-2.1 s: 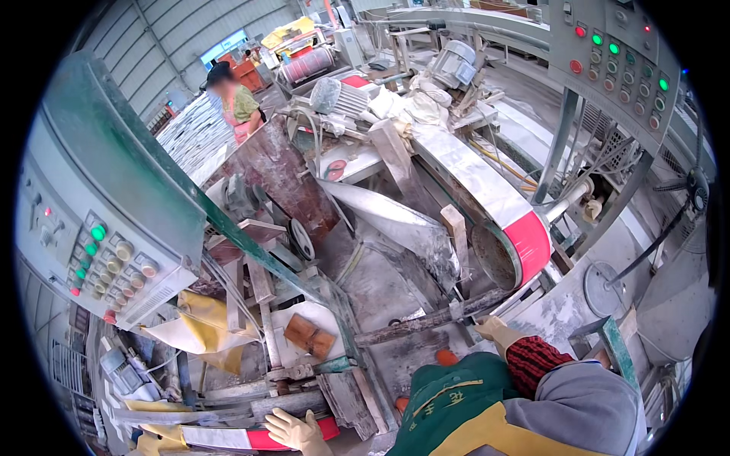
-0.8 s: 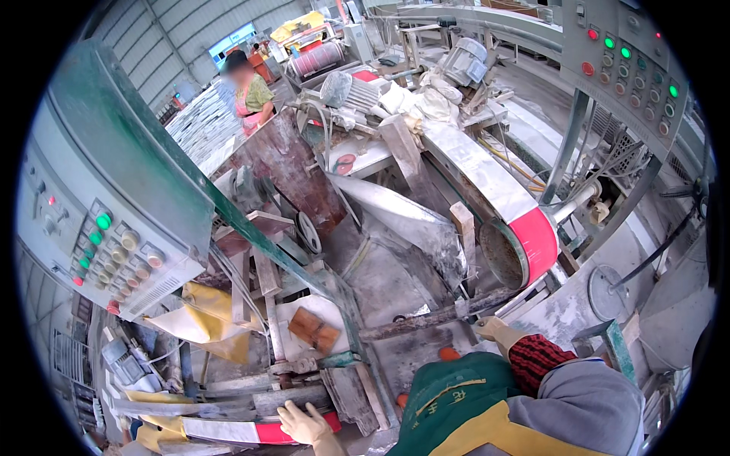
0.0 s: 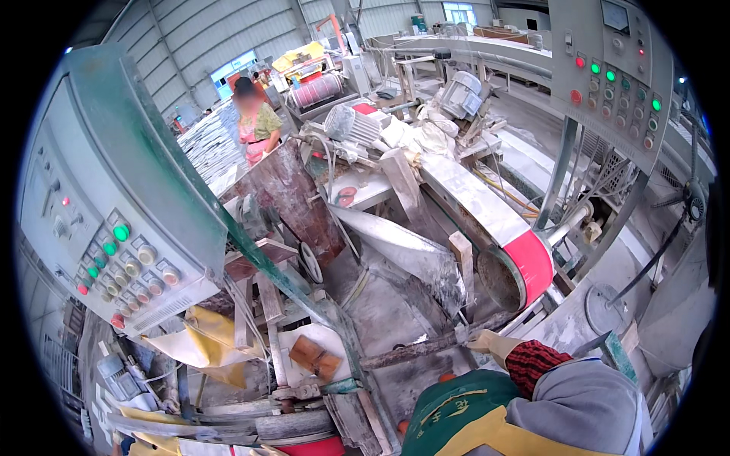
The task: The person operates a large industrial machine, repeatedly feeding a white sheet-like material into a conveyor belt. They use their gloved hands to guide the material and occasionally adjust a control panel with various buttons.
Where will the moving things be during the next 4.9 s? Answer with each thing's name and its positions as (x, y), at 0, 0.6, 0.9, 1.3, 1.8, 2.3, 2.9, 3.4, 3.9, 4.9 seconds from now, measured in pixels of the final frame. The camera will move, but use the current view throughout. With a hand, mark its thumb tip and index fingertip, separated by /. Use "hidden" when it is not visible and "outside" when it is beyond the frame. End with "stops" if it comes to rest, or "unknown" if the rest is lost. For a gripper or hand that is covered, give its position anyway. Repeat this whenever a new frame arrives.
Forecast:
white marble tile: (280, 425) (340, 368) (416, 327) (518, 252) (516, 241) (517, 242) (513, 235) (513, 235) (513, 235) hidden
left hand: (268, 449)/(250, 448) (357, 393)/(333, 380) (407, 376)/(384, 352) (286, 436)/(259, 438) (288, 452)/(260, 442) (297, 450)/(263, 446) (304, 436)/(273, 440) (248, 440)/(228, 451) (244, 439)/(228, 448) (391, 370)/(374, 350)
right hand: (468, 349)/(468, 341) (384, 362)/(376, 353) (420, 329)/(416, 309) (514, 259)/(528, 249) (513, 248)/(527, 241) (514, 251)/(526, 248) (525, 248)/(526, 244) (534, 303)/(535, 303) (506, 307)/(505, 301) (401, 352)/(398, 335)

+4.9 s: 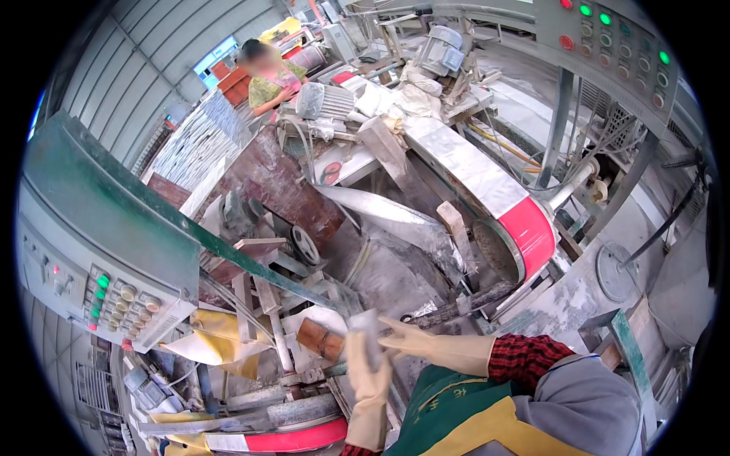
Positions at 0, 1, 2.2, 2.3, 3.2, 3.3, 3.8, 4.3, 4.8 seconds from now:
white marble tile: (365, 336) (515, 216) (509, 203) stops
left hand: (379, 358)/(359, 340) (372, 385)/(363, 375) (352, 322)/(355, 313) (346, 319)/(346, 309) (291, 392)/(285, 389) (289, 413)/(270, 410) (293, 413)/(269, 413) (298, 413)/(274, 413) (305, 413)/(278, 414)
right hand: (390, 338)/(388, 318) (514, 226)/(534, 213) (406, 328)/(411, 321) (378, 360)/(390, 354) (437, 329)/(443, 325) (491, 314)/(495, 312) (480, 331)/(479, 324) (487, 334)/(487, 327) (499, 236)/(489, 241)

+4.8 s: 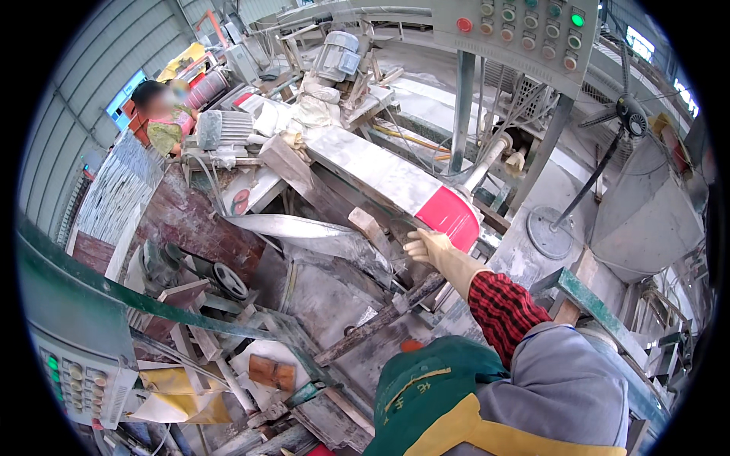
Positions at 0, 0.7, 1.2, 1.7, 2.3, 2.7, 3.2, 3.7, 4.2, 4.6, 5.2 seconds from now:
white marble tile: hidden hidden hidden hidden hidden (306, 425) (412, 228) (425, 197) stops
left hand: (282, 450)/outside (289, 449)/outside (291, 448)/(267, 454) outside outside (324, 425)/(303, 417) (393, 337)/(382, 311) (311, 399)/(299, 393) (304, 406)/(296, 400) (264, 444)/(250, 443) outside
right hand: (418, 230)/(410, 236) (411, 215)/(402, 219) (423, 195)/(419, 190) (446, 246)/(441, 244) (394, 295)/(388, 294) (351, 343)/(346, 343) (411, 240)/(428, 216) (423, 211)/(445, 195) (441, 201)/(451, 198) (455, 218)/(453, 212) (451, 292)/(450, 290)

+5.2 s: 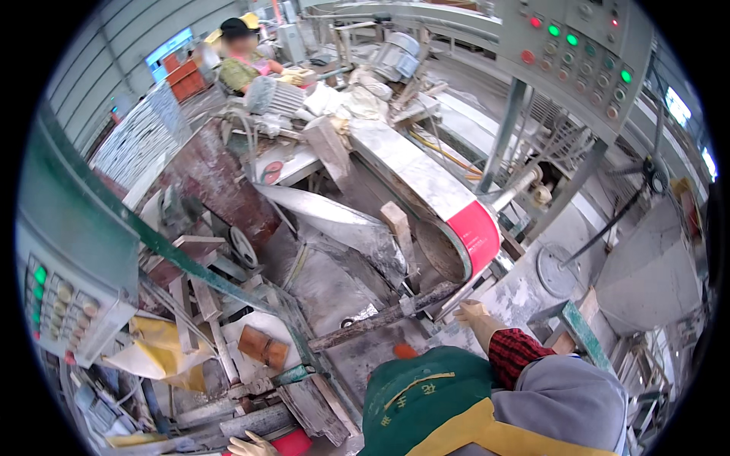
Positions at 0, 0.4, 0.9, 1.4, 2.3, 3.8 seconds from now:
left hand: (246, 433)/(233, 441) (250, 432)/(234, 440) (256, 433)/(237, 440) (213, 441)/outside (269, 435)/(249, 431) (294, 400)/(278, 387)
right hand: (459, 303)/(458, 301) (414, 303)/(411, 299) (454, 307)/(451, 305) (447, 294)/(445, 290) (400, 320)/(396, 317) (456, 222)/(471, 214)

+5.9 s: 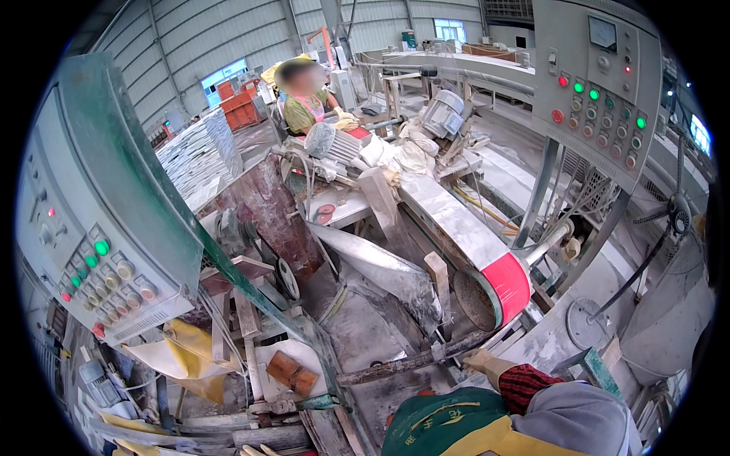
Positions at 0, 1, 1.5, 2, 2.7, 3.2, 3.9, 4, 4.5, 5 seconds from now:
white marble tile: hidden hidden hidden hidden (302, 418) (461, 291) (491, 259) (494, 258) (494, 258) hidden
left hand: (261, 448)/(246, 449) (273, 447)/(255, 447) (231, 449)/outside (231, 454)/outside (324, 423)/(301, 410) (420, 383)/(418, 357) (347, 419)/(337, 406) (347, 419)/(338, 406) (291, 419)/(277, 411) (267, 441)/(245, 443)
right hand: (462, 361)/(460, 360) (453, 373)/(451, 366) (458, 364)/(460, 362) (448, 363)/(450, 364) (397, 372)/(391, 371) (456, 300)/(470, 282) (497, 272)/(509, 262) (500, 267)/(515, 257) (470, 295)/(464, 286) (463, 329)/(463, 323)

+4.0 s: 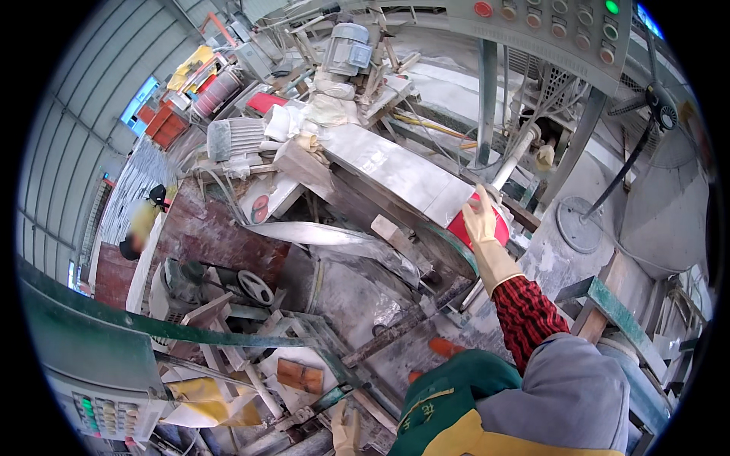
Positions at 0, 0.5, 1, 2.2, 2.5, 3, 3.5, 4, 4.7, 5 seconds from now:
left hand: (357, 413)/(345, 402) (308, 431)/(294, 428) (300, 455)/outside (309, 454)/outside (314, 454)/outside (320, 452)/outside (328, 452)/outside (332, 451)/(308, 453) (328, 447)/(306, 453) outside
right hand: (463, 207)/(479, 189) (438, 249)/(429, 238) (445, 281)/(443, 272) (441, 295)/(437, 287) (439, 298)/(435, 291) (437, 303)/(433, 297) (439, 306)/(435, 299) (438, 306)/(436, 297) (436, 316)/(435, 312) (433, 315)/(431, 311)

